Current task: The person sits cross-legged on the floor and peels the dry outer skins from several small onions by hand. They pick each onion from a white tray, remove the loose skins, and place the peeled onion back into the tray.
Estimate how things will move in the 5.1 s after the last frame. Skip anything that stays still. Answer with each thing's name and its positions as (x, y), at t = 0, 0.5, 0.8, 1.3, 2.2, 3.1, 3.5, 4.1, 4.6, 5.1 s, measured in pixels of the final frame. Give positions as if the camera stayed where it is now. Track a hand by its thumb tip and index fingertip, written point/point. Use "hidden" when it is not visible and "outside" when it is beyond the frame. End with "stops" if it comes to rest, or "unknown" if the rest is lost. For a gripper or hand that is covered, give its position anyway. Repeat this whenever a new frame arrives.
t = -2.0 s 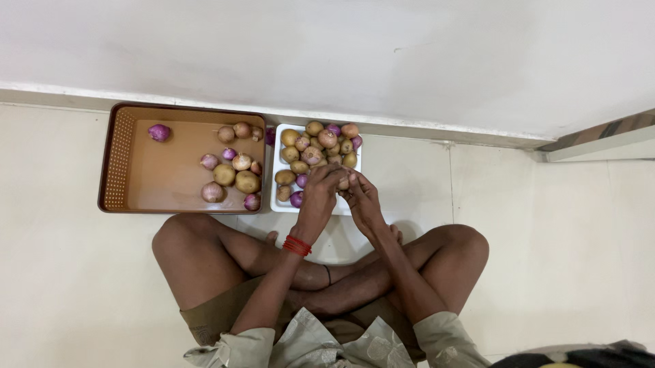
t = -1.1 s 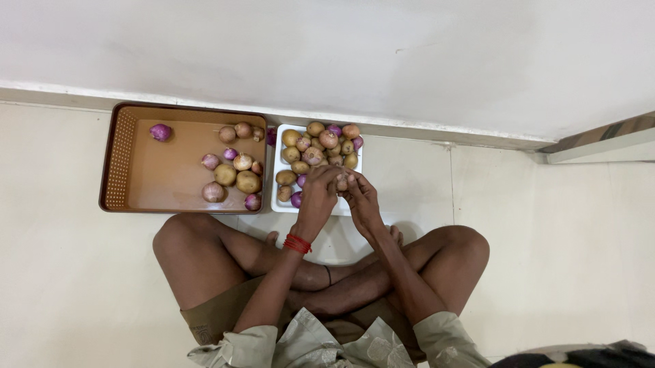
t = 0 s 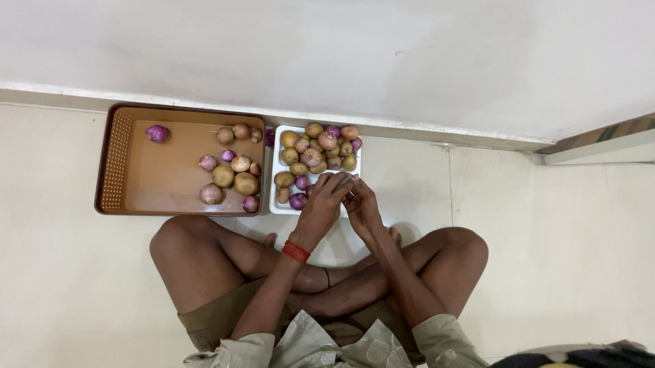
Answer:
left hand: (336, 196)/(353, 179) (339, 203)/(355, 182) (337, 186)/(347, 174) (337, 180)/(342, 171) (341, 199)/(354, 183) (341, 188)/(353, 177) (341, 183)/(349, 174) (339, 178)/(345, 172) (338, 176)/(342, 169) (340, 187)/(350, 175)

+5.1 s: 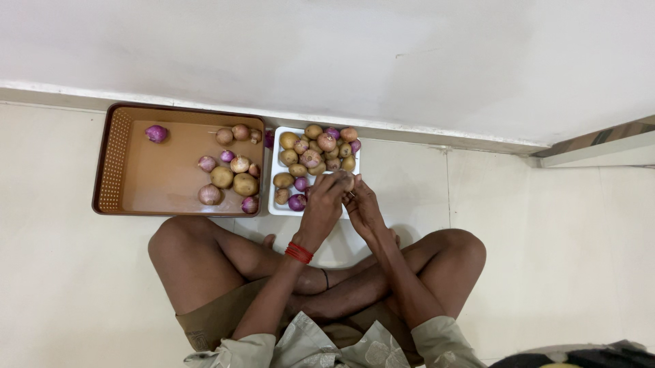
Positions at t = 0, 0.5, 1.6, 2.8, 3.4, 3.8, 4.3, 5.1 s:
left hand: (339, 190)/(349, 178) (337, 200)/(352, 183) (341, 194)/(350, 182) (345, 177)/(349, 171) (349, 186)/(357, 174) (351, 197)/(360, 181) (349, 197)/(359, 181) (333, 181)/(341, 169)
right hand: (360, 175)/(346, 179) (354, 178)/(342, 172) (359, 176)/(344, 181) (360, 176)/(347, 174) (365, 170)/(354, 169) (362, 178)/(351, 178) (358, 179)/(351, 178) (350, 185)/(348, 169)

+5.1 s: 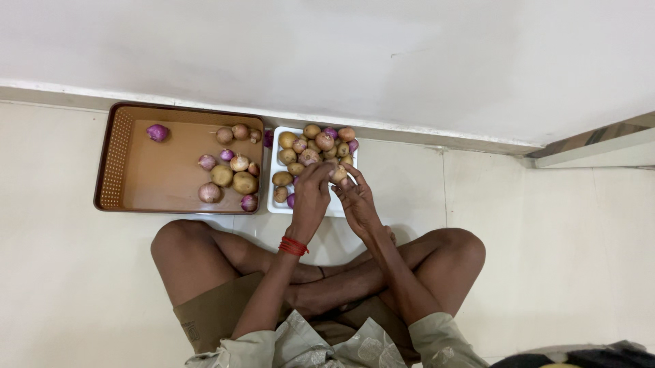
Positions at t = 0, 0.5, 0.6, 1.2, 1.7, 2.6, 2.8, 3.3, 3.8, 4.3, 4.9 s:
left hand: (326, 177)/(334, 165) (325, 185)/(334, 171) (330, 197)/(341, 182) (333, 191)/(340, 178) (331, 194)/(341, 178) (329, 193)/(340, 177) (327, 187)/(337, 173) (331, 197)/(342, 180) (334, 194)/(343, 179) (330, 196)/(341, 179) (333, 189)/(342, 175)
right hand: (344, 181)/(343, 165) (339, 184)/(337, 165) (340, 186)/(337, 165) (352, 177)/(340, 171) (345, 182)/(341, 166) (336, 189)/(337, 167) (333, 190)/(334, 169) (347, 179)/(335, 172) (342, 182)/(336, 170) (337, 189)/(337, 169) (348, 176)/(337, 171)

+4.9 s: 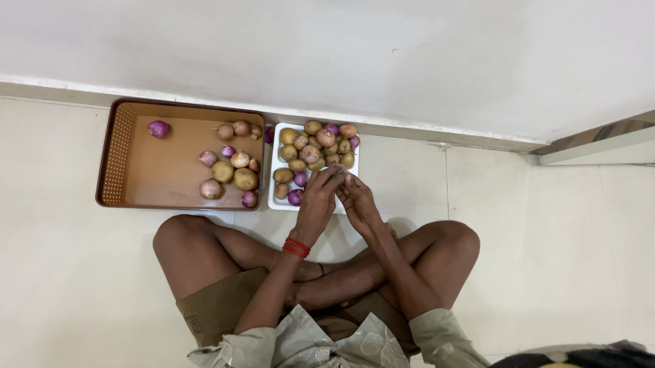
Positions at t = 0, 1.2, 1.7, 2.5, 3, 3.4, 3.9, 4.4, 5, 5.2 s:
small tan onion: (342, 179) (337, 174) (344, 168) (331, 185) (326, 173) stops
small grey cloth: (336, 175) (324, 170) (328, 187) (280, 190) (281, 193) (278, 191) (271, 178) (263, 161) (269, 150) (271, 154)
left hand: (334, 187)/(343, 173) (325, 166)/(330, 162) (331, 181)/(334, 178) (280, 185)/(279, 182) (281, 187)/(280, 183) (281, 189)/(277, 176) (268, 183)/(271, 169) (262, 158)/(259, 156) (273, 160)/(271, 153) (276, 158)/(272, 149)
right hand: (349, 175)/(338, 170) (339, 183)/(336, 166) (345, 176)/(347, 158) (325, 190)/(330, 174) (320, 188)/(322, 168) (325, 184)/(324, 170) (325, 183)/(318, 169) (282, 159)/(269, 148) (204, 150)/(193, 145) (202, 155)/(196, 151)

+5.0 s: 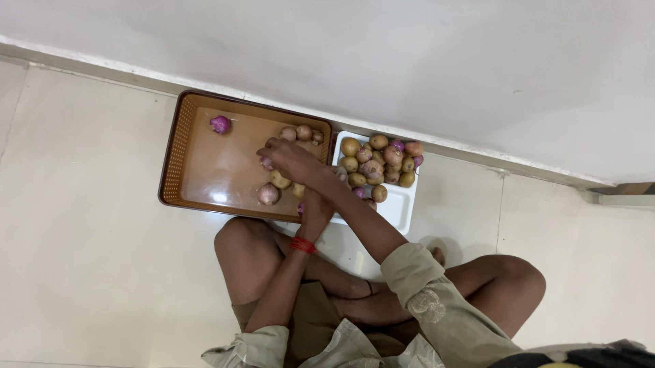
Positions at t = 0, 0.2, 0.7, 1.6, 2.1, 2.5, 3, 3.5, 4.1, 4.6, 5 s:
pale pink onion: (267, 162) (267, 162) (333, 173) (406, 216) (414, 215) (413, 208) (418, 209) (421, 205) (421, 210) stops
small grey cloth: (339, 175) (340, 178) (361, 191) (406, 218) (414, 224) (414, 215) (421, 216) (422, 214) (422, 205) (424, 206) (424, 217)
left hand: (343, 187)/(340, 178) (345, 185)/(340, 173) (341, 189)/(338, 188) (403, 229)/(413, 212) (409, 238)/(429, 221) (410, 227)/(425, 216) (410, 235)/(431, 219) (410, 230)/(432, 217) (416, 216)/(431, 209) (415, 216)/(428, 208) (413, 230)/(432, 219)
right hand: (271, 164)/(260, 158) (267, 168)/(260, 163) (344, 177)/(332, 161) (416, 217)/(406, 204) (418, 213)/(406, 204) (419, 211)/(411, 201) (422, 209)/(416, 200) (426, 209)/(416, 196) (421, 210)/(418, 195) (422, 207)/(415, 197) (429, 212)/(418, 199)

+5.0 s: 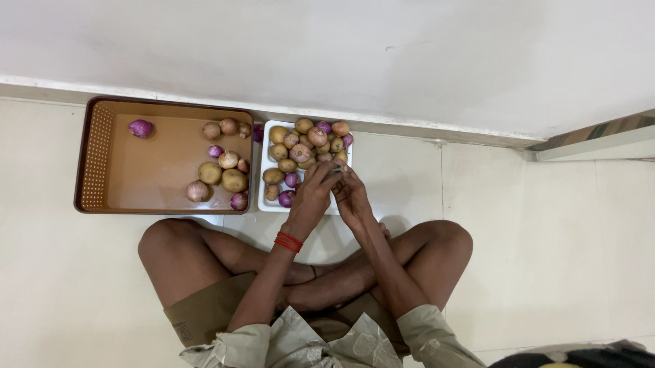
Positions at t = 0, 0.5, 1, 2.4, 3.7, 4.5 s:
left hand: (326, 187)/(341, 174) (328, 188)/(343, 175) (325, 189)/(340, 175) (331, 187)/(338, 172) (324, 178)/(332, 164) (322, 186)/(333, 169)
right hand: (345, 170)/(337, 161) (347, 171)/(339, 161) (345, 171)/(338, 164) (336, 179)/(338, 160) (337, 172)/(333, 161) (328, 182)/(330, 161)

